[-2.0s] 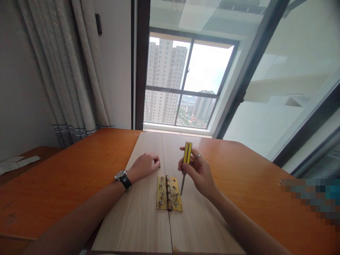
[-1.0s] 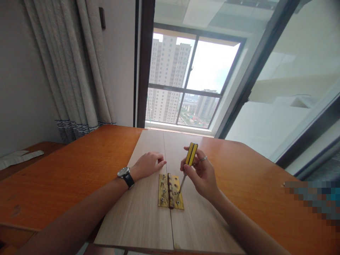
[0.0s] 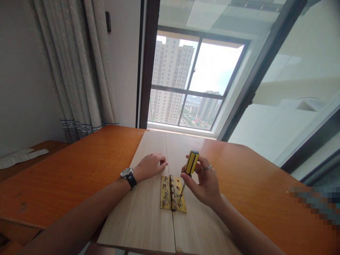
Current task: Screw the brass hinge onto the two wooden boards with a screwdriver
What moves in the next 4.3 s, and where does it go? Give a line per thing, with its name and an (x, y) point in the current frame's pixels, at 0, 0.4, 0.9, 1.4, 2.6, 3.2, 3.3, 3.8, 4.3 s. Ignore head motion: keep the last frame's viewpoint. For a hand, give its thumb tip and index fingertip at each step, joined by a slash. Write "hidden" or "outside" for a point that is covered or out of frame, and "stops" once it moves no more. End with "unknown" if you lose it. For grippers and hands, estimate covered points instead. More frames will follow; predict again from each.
yellow and black screwdriver: (190, 169) (189, 167) (190, 166) (192, 167) (191, 168) (194, 177) (193, 175) (193, 169) (191, 167)
left hand: (166, 164)/(163, 167) (165, 160)/(165, 163) (165, 160)/(167, 162) stops
right hand: (182, 173)/(187, 158) (183, 171)/(177, 158) (189, 168)/(196, 142) (190, 167)/(182, 157) (198, 163)/(183, 169) (193, 170)/(186, 184) (197, 168)/(187, 180) (209, 158)/(184, 168) (196, 166)/(186, 169)

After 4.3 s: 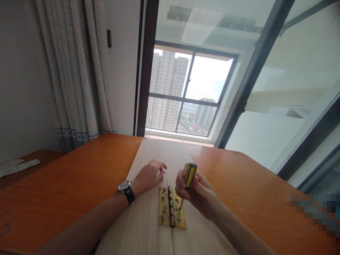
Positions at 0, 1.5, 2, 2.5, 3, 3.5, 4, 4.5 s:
right hand: (194, 177)/(184, 181) (193, 178)/(182, 188) (192, 176)/(182, 195) (190, 176)/(180, 190) (191, 176)/(175, 182) (194, 186)/(186, 192) (194, 179)/(182, 193) (193, 175)/(181, 193)

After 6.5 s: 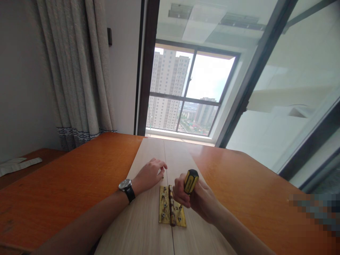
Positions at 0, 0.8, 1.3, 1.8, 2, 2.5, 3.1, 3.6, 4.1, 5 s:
right hand: (194, 177)/(182, 193) (189, 176)/(178, 184) (190, 182)/(181, 198) (201, 173)/(184, 192) (201, 179)/(182, 186) (198, 176)/(184, 196) (191, 173)/(182, 184) (195, 185)/(185, 191) (194, 182)/(184, 198) (189, 177)/(178, 191)

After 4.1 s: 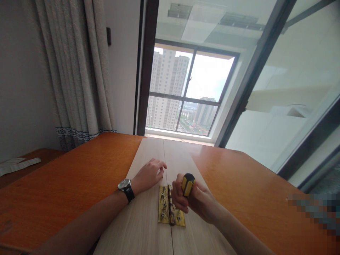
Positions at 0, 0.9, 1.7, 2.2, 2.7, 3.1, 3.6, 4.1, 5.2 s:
right hand: (193, 182)/(183, 198) (188, 177)/(176, 191) (188, 177)/(188, 203) (193, 184)/(180, 190) (195, 178)/(183, 200) (195, 178)/(181, 189) (188, 182)/(172, 189) (187, 191)/(179, 191) (191, 178)/(181, 198)

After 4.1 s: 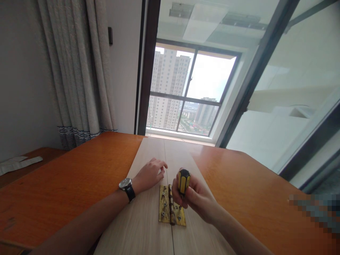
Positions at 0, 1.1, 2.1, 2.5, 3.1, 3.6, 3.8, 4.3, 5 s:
yellow and black screwdriver: (183, 184) (187, 185) (189, 185) (186, 181) (192, 184) (192, 181) (193, 181) (185, 179) (185, 178)
left hand: (164, 171)/(167, 171) (163, 170)/(167, 171) (165, 170)/(167, 171) (170, 167)/(174, 173) (185, 210)/(176, 194) (184, 211)/(190, 207) (185, 209)/(189, 208) (185, 209)/(183, 208) (185, 211)/(184, 205)
right hand: (188, 190)/(180, 191) (192, 178)/(181, 197) (196, 180)/(181, 202) (195, 176)/(179, 192) (186, 176)/(188, 198) (189, 173)/(185, 196) (192, 173)/(186, 197) (188, 170)/(177, 182) (170, 192)/(171, 181)

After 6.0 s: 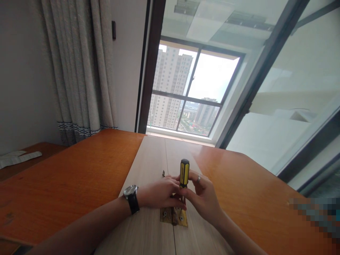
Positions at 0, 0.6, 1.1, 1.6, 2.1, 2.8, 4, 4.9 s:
left hand: (188, 213)/(179, 206) (188, 213)/(178, 206) (190, 210)/(189, 209) (187, 206)/(186, 207) (188, 205)/(187, 206) (188, 204)/(185, 207) (187, 208)/(180, 209) (187, 212)/(178, 208)
right hand: (176, 191)/(178, 187) (179, 189)/(182, 178) (189, 189)/(180, 169) (184, 191)/(179, 180) (187, 185)/(179, 170) (186, 187)/(180, 172) (184, 187)/(180, 175) (188, 187)/(182, 180)

